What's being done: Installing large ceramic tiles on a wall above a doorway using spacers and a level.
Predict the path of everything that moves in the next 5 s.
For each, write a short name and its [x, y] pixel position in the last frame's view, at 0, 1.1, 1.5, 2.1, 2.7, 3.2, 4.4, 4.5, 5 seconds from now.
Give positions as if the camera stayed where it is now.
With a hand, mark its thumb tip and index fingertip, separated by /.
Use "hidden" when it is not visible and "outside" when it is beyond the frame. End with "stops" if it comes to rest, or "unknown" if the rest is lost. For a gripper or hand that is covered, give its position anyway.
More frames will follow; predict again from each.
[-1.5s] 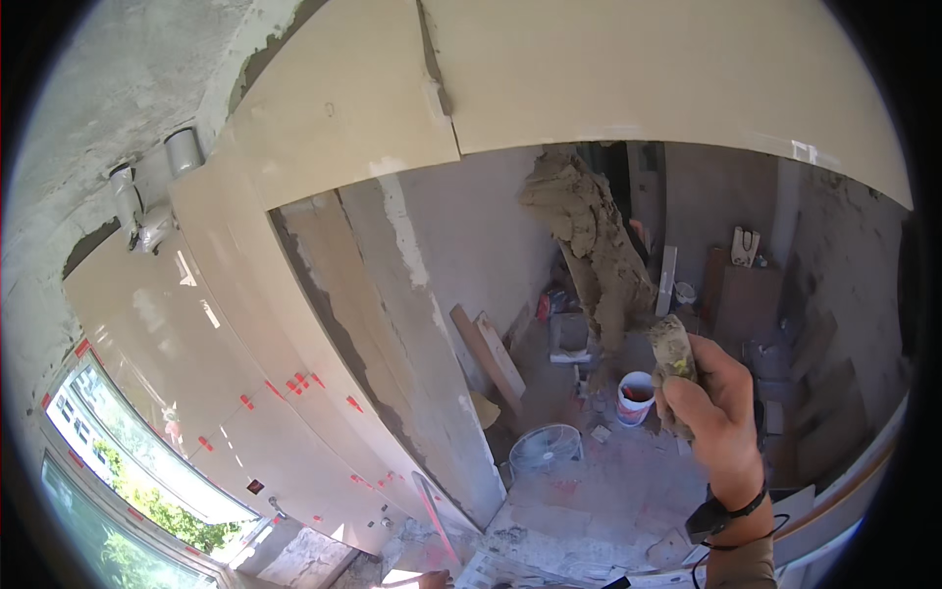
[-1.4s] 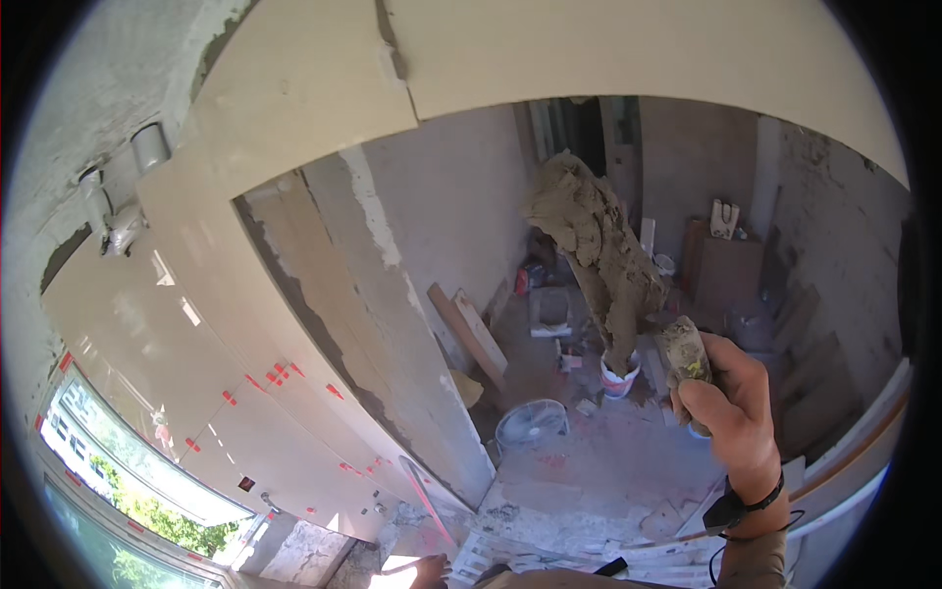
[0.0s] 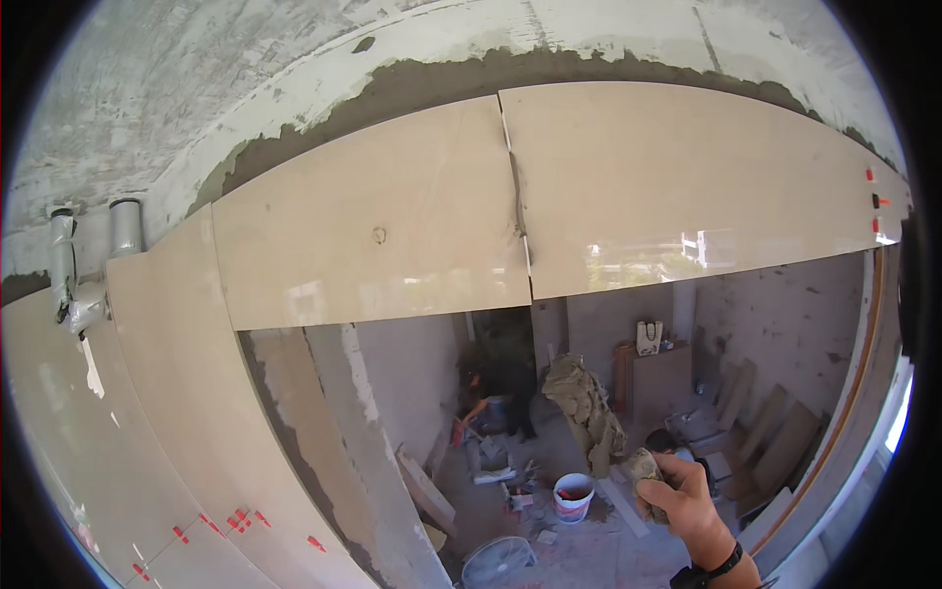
mortar-covered trowel: [601, 430] outside outside outside stops
left hand: outside [515, 585]/[509, 583] outside outside outside outside outside outside outside
right hand: [640, 483]/[633, 473] outside unknown

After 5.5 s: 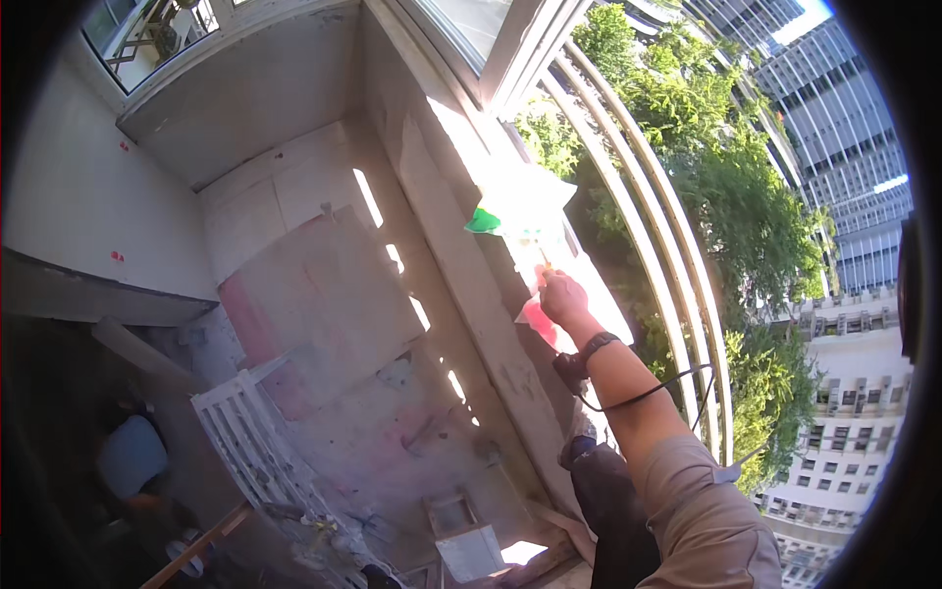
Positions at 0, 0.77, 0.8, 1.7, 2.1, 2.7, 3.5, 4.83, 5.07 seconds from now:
red tile leveling wedge: hidden hidden hidden hidden hidden [507, 457] outside hidden hidden
red tile leveling wedge: hidden hidden hidden [585, 256] [596, 244] [478, 478] outside hidden hidden
left hand: outside outside outside outside outside [491, 488]/[477, 445] outside unknown
right hand: [541, 282]/[543, 276] [560, 275]/[563, 268] [563, 270]/[565, 266] [575, 261]/[576, 255] [602, 234]/[602, 228] [502, 462]/[492, 458] outside unknown

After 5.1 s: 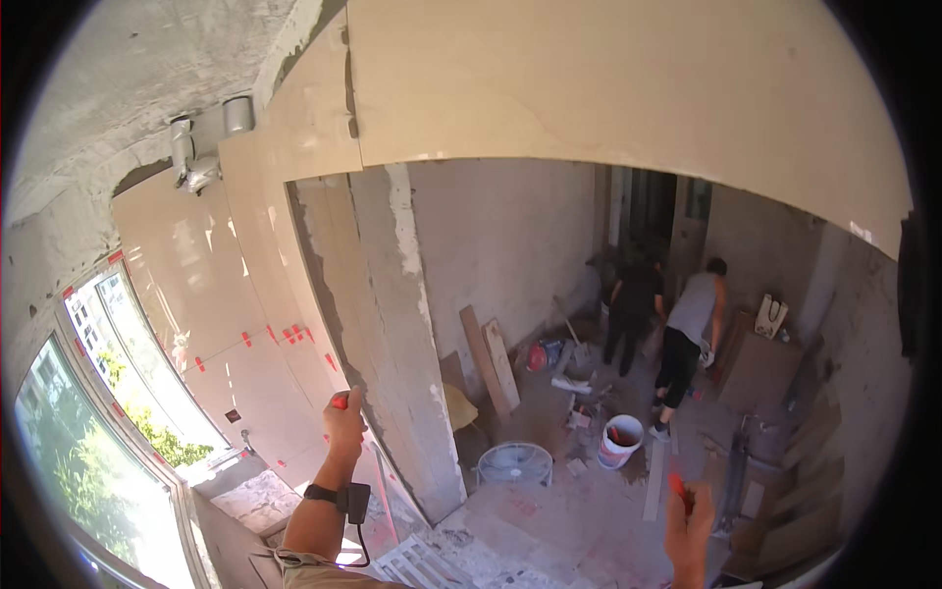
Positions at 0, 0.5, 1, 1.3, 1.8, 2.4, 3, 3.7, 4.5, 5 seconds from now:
red tile leveling wedge: [679, 487] [679, 482] [621, 391] [521, 353] [320, 177] [332, 150] [323, 156] [268, 132] [287, 108] [276, 113]
red tile leveling wedge: [340, 402] [295, 266] [257, 262] [290, 214] [327, 186] [332, 183] [318, 190] [336, 177] stops
left hand: [355, 387]/[358, 394] [311, 243]/[307, 239] [276, 242]/[264, 230] [312, 197]/[290, 180] [343, 177]/[319, 151] [339, 174]/[319, 148] [330, 182]/[312, 155] [340, 173]/[322, 146] [348, 179]/[341, 163] [336, 169]/[322, 146]
right hand: [675, 494]/[678, 493] [679, 483]/[682, 472] [617, 408]/[607, 398] [526, 371]/[501, 359] [331, 196]/[310, 187] [343, 173]/[323, 154] [334, 175]/[320, 161] [280, 150]/[269, 123] [293, 109]/[299, 98] [284, 106]/[272, 107]

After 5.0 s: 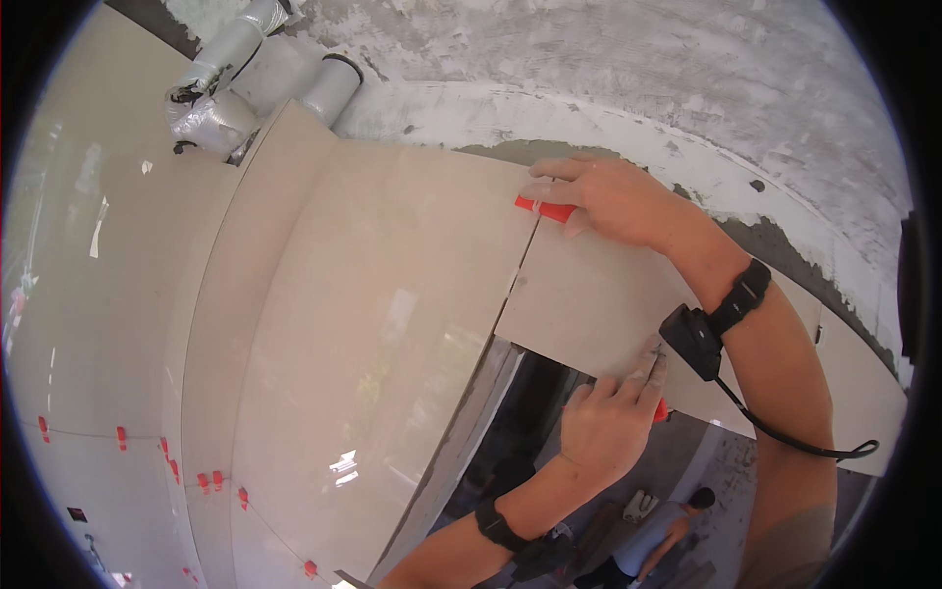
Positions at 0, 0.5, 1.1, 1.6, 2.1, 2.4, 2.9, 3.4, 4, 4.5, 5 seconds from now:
red tile leveling wedge: hidden hidden hidden hidden hidden hidden [765, 401] [744, 396] [799, 321] [808, 324] [815, 330]
red tile leveling wedge: [661, 411] [672, 414] [663, 412] [645, 410] [605, 405] [606, 412] [649, 427] [692, 440] [748, 307] [764, 307] [778, 300]
left hand: [645, 396]/[656, 358] [653, 395]/[660, 360] [646, 397]/[657, 361] [627, 404]/[642, 372] [609, 391]/[632, 355] [618, 391]/[622, 369] [759, 338]/[731, 381] [742, 367]/[710, 364] [765, 318]/[762, 287] [776, 315]/[777, 298] [788, 313]/[788, 297]
right hand: [573, 216]/[537, 188] [570, 214]/[543, 200] [566, 216]/[547, 202] [558, 196]/[546, 178] [712, 438]/[733, 425] [705, 432]/[716, 416] [706, 434]/[726, 411] [719, 410]/[741, 399] [714, 400]/[734, 402] [718, 409]/[733, 402] [711, 410]/[734, 396]

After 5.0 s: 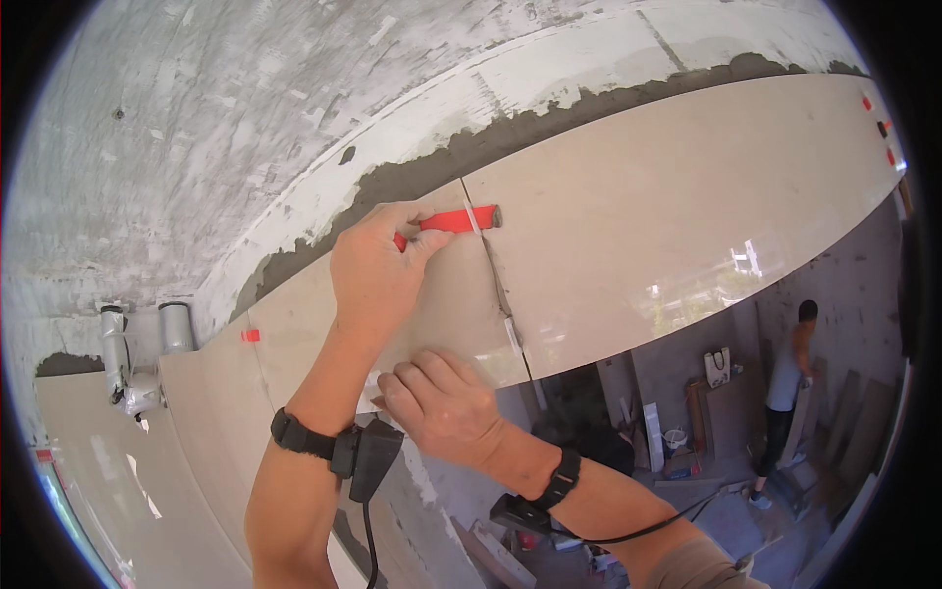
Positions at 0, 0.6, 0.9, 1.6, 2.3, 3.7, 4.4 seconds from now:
red tile leveling wedge: [461, 221] [463, 219] [489, 214] [489, 208] [477, 215] stops
red tile leveling wedge: hidden hidden hidden hidden hidden [347, 506] [264, 402]
left hand: [439, 230]/[426, 216] [481, 204]/[426, 218] [468, 196]/[427, 211] [451, 183]/[427, 189] [314, 264]/[325, 284] [307, 468]/[336, 468] [315, 412]/[288, 401]
right hand: [390, 397]/[393, 376] [400, 402]/[392, 382] [393, 410]/[395, 393] [391, 423]/[389, 401] [405, 400]/[397, 387] [373, 514]/[377, 494] [291, 392]/[290, 378]

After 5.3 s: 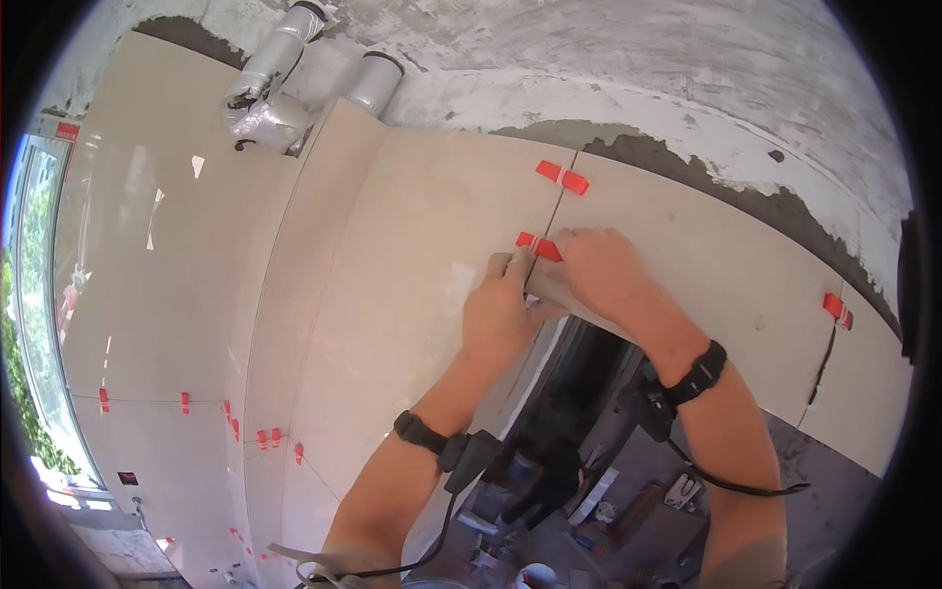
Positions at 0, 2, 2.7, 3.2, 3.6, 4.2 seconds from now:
red tile leveling wedge: [540, 246] [585, 255] stops
red tile leveling wedge: hidden [702, 435] [782, 381] [803, 398] [801, 394] [810, 399]
left hand: [558, 306]/[527, 249] [705, 343]/[707, 366] [761, 380]/[776, 364] [778, 395]/[793, 385] [783, 392]/[790, 379] [786, 384]/[805, 393]
right hand: [566, 267]/[567, 251] [688, 460]/[711, 438] [778, 456]/[782, 456] [766, 448]/[780, 446] [764, 416]/[795, 413] [766, 412]/[798, 413]

